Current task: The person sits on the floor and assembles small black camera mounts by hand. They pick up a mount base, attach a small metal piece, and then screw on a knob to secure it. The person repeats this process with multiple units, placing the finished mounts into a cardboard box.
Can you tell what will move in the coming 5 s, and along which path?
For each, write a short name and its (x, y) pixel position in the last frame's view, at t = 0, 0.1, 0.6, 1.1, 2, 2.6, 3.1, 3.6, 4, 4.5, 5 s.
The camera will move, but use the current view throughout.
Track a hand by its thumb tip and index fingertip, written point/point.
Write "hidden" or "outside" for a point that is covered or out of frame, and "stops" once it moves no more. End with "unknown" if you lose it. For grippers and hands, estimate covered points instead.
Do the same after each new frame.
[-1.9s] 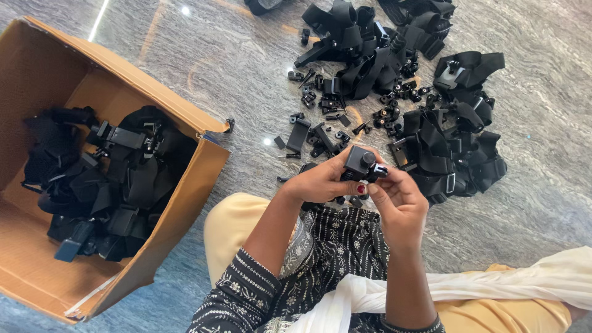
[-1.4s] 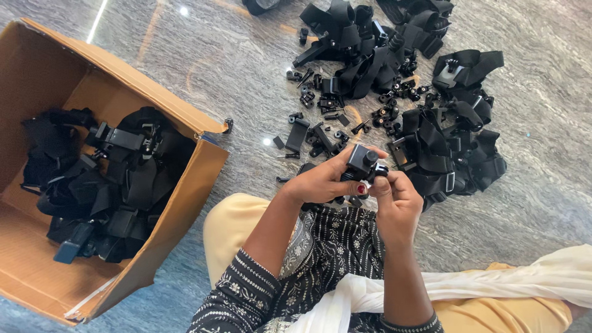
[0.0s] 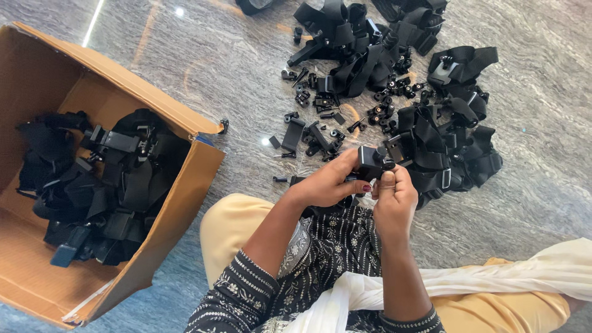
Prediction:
black phone clamp mount with knob: (371, 162) (371, 160) (358, 158) (365, 155) (376, 173) (381, 164) (377, 163) (374, 164) (369, 159) (366, 163) (362, 157)
left hand: (369, 188)/(375, 156) (369, 184)/(375, 155) (351, 154)/(369, 144) (362, 179)/(377, 148) (373, 199)/(386, 160) (376, 193)/(385, 167) (373, 189)/(387, 164) (379, 187)/(382, 140) (370, 162)/(378, 147) (365, 159)/(383, 145) (363, 158)/(374, 147)
right hand: (386, 169)/(377, 168) (388, 168)/(378, 165) (386, 174)/(381, 163) (376, 174)/(382, 163) (390, 172)/(379, 165) (399, 167)/(399, 152) (393, 170)/(397, 162) (401, 159)/(388, 148) (397, 161)/(388, 148) (386, 166)/(378, 160) (409, 166)/(396, 150)

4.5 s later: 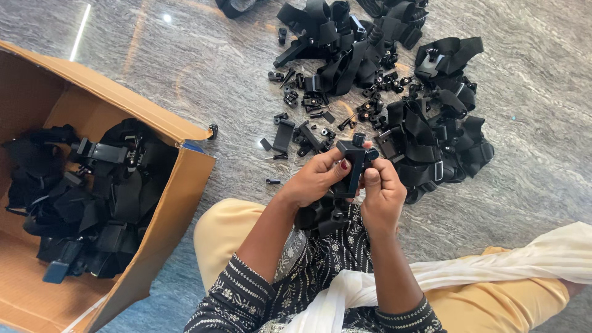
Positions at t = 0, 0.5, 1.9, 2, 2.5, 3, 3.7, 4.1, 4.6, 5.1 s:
black phone clamp mount with knob: (351, 166) (347, 160) (350, 157) (354, 161) (359, 179) (355, 184) (346, 188) (343, 194) (342, 188) (346, 188)
left hand: (349, 162)/(367, 147) (348, 162)/(358, 150) (351, 163)/(347, 145) (354, 167)/(349, 148) (354, 191)/(362, 161) (349, 198)/(359, 167) (341, 195)/(354, 169) (336, 202)/(343, 181) (331, 193)/(339, 174) (337, 198)/(349, 176)
right hand: (371, 168)/(363, 163) (394, 166)/(381, 151) (415, 167)/(402, 156) (399, 170)/(393, 160) (377, 168)/(373, 173) (374, 181)/(372, 176) (363, 194)/(365, 180) (356, 207)/(358, 189) (359, 201)/(360, 192) (361, 202)/(365, 180)

